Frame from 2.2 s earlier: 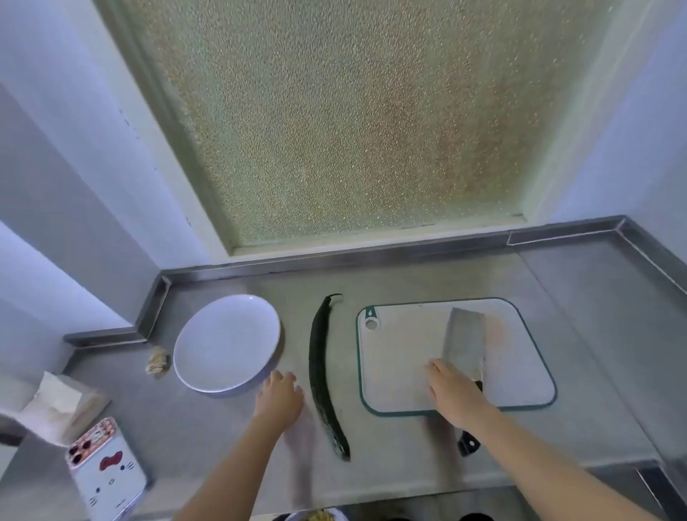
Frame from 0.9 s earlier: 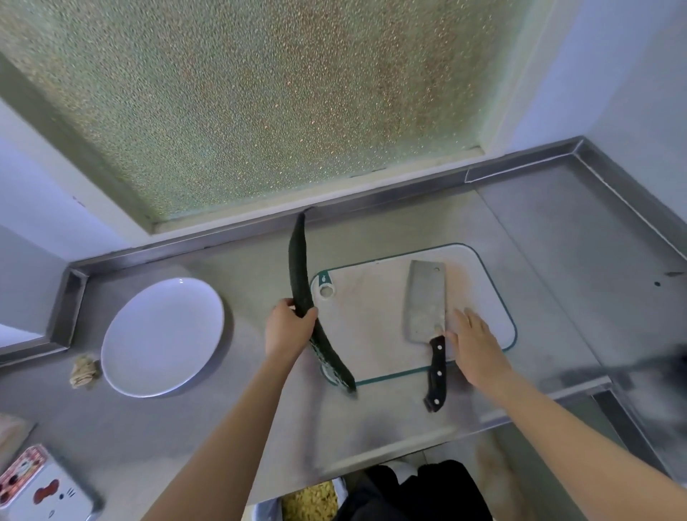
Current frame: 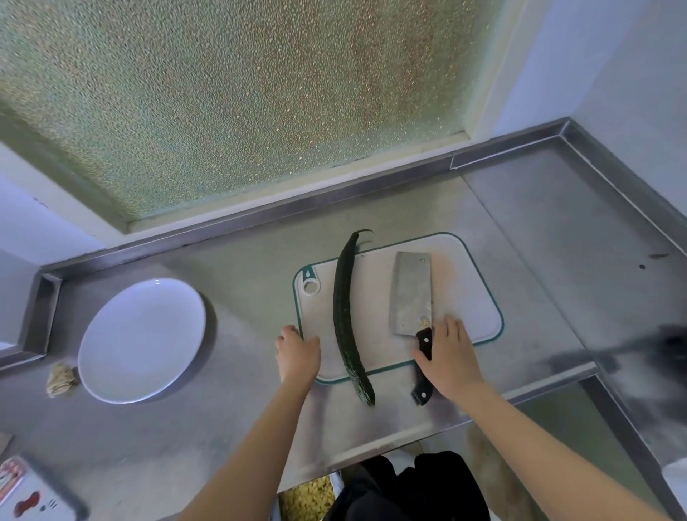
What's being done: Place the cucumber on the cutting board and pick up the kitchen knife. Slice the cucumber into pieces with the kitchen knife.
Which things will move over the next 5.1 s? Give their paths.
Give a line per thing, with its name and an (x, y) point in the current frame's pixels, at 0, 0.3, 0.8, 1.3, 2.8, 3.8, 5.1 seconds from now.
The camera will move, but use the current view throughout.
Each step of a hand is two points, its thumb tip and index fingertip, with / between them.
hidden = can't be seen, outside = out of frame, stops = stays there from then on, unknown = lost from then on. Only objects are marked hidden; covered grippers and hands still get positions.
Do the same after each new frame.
long green cucumber: (342, 318) (342, 318) (342, 318) (360, 357) (356, 340) stops
black-handled kitchen cleaver: (414, 317) (417, 322) (415, 347) (414, 357) (423, 336) (435, 348) (428, 340)
white cutting board with green rim: (395, 306) (399, 311) (398, 331) stops
left hand: (316, 338)/(293, 330) (323, 358)/(308, 353) (325, 384)/(308, 360) (369, 377)/(386, 365) (388, 368)/(398, 355) (394, 356)/(402, 347) (391, 359)/(398, 349)
right hand: (414, 341)/(438, 318) (423, 347)/(445, 323) (454, 363)/(452, 346) (436, 382)/(440, 372) (441, 367)/(448, 372) (460, 381)/(466, 384) (452, 373)/(461, 376)

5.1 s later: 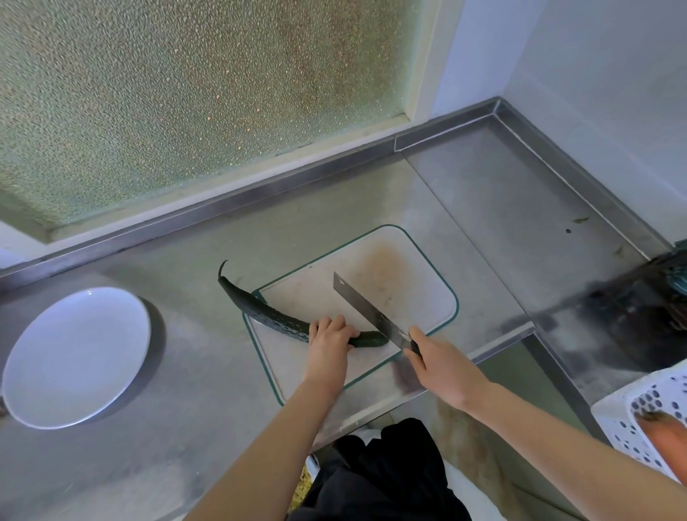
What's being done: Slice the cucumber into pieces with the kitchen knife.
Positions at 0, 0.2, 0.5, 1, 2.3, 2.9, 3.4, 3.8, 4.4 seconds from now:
black-handled kitchen cleaver: (378, 319) (380, 325) (378, 329) (364, 319) (379, 336) (368, 319) (375, 322) (378, 330) (373, 336)
left hand: (348, 343)/(354, 332) (348, 344)/(354, 333) (346, 346)/(354, 334) (346, 355)/(355, 340) (344, 350)/(353, 336) (346, 357)/(353, 341) (345, 356)/(354, 343) (347, 346)/(354, 333) (345, 350)/(355, 335)
right hand: (405, 348)/(413, 350) (409, 354)/(416, 355) (410, 353)/(413, 350) (391, 342)/(395, 343) (412, 361)/(405, 345) (395, 342)/(401, 343) (401, 349)/(407, 346) (409, 356)/(415, 357) (411, 362)/(403, 348)

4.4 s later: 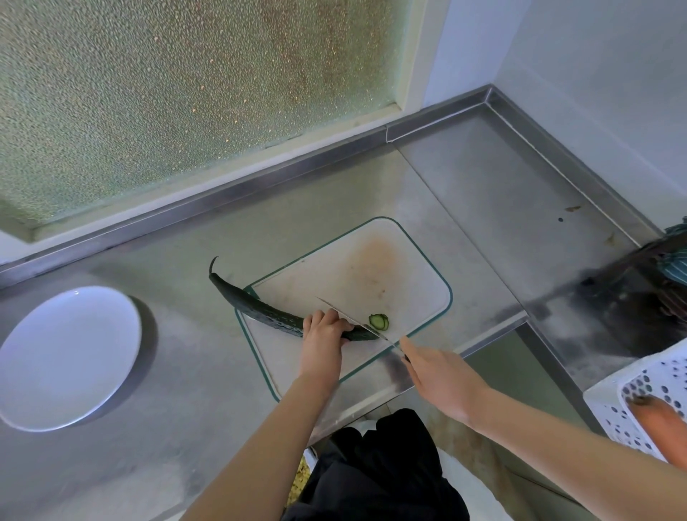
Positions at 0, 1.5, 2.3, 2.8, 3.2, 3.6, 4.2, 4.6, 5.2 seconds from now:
black-handled kitchen cleaver: (367, 329) (369, 319) (357, 323) (356, 303) (361, 315) (365, 320) (362, 323) (361, 320) (362, 316)
right hand: (405, 354)/(398, 340) (399, 347)/(406, 345) (387, 341)/(384, 336) (383, 325)/(390, 327) (392, 339)/(397, 338) (395, 343)/(400, 342) (395, 347)/(398, 340) (394, 343)/(398, 343) (392, 342)/(397, 339)

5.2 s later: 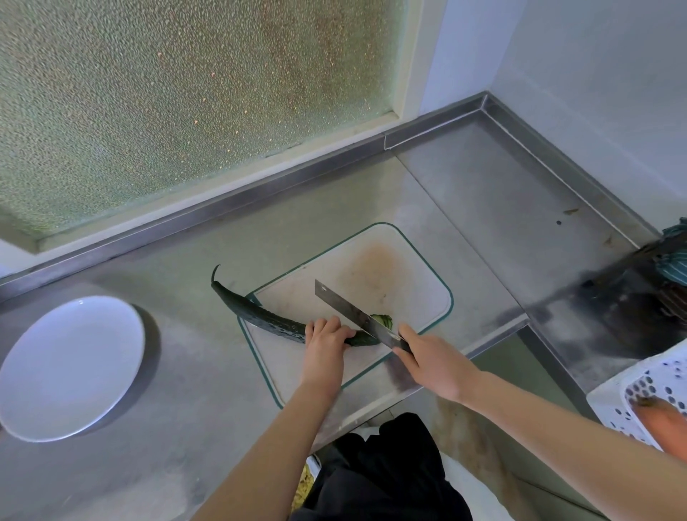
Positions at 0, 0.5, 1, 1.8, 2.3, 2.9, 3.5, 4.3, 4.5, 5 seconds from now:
black-handled kitchen cleaver: (364, 321) (366, 327) (365, 326) (354, 324) (350, 318) (357, 321) (357, 323) (355, 321) (349, 317) (360, 303)
right hand: (394, 346)/(398, 344) (400, 351)/(403, 347) (399, 353)/(408, 353) (385, 347)/(392, 349) (384, 336)/(388, 332) (389, 345)/(398, 344) (388, 347)/(396, 345) (385, 344)/(386, 338) (380, 342)/(382, 334) (391, 324)/(391, 312)

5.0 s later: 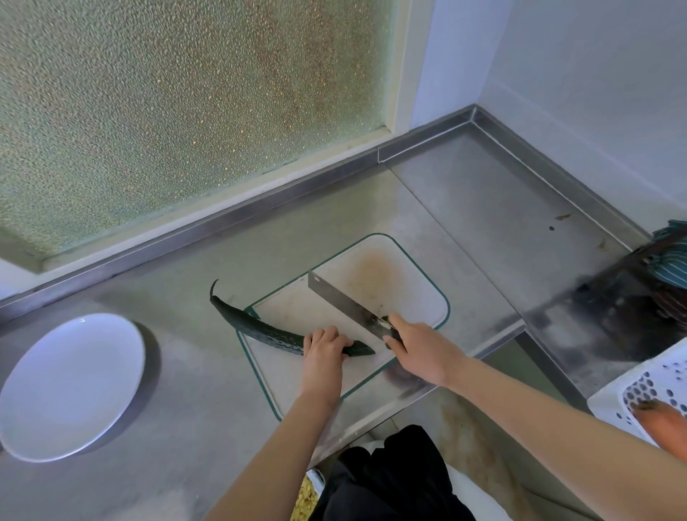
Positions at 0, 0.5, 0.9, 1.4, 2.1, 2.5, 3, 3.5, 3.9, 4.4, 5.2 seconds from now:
black-handled kitchen cleaver: (356, 313) (354, 329) (351, 329) (353, 329) (348, 319) (350, 324) (353, 327) (351, 327) (337, 324) (338, 316) (345, 323)
right hand: (388, 333)/(387, 321) (387, 352)/(391, 349) (388, 351)/(393, 350) (385, 352)/(388, 350) (377, 341)/(381, 338) (381, 348)/(383, 343) (383, 351)/(389, 351) (384, 349)/(385, 344) (368, 346)/(370, 339) (363, 337)/(370, 338) (376, 348)/(377, 336)

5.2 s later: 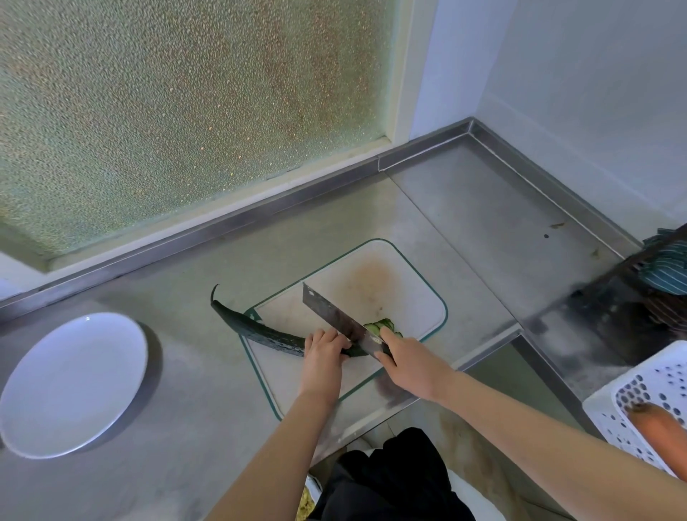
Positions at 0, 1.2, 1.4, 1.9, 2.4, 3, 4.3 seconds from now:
black-handled kitchen cleaver: (346, 324) (334, 321) (342, 314) (343, 325) (343, 327) (330, 330) (347, 336)
right hand: (376, 348)/(377, 337) (362, 343)/(369, 344) (369, 334)/(372, 334) (374, 343)/(382, 346) (373, 346)/(380, 349) (358, 349)/(362, 347) (378, 357)/(385, 358)

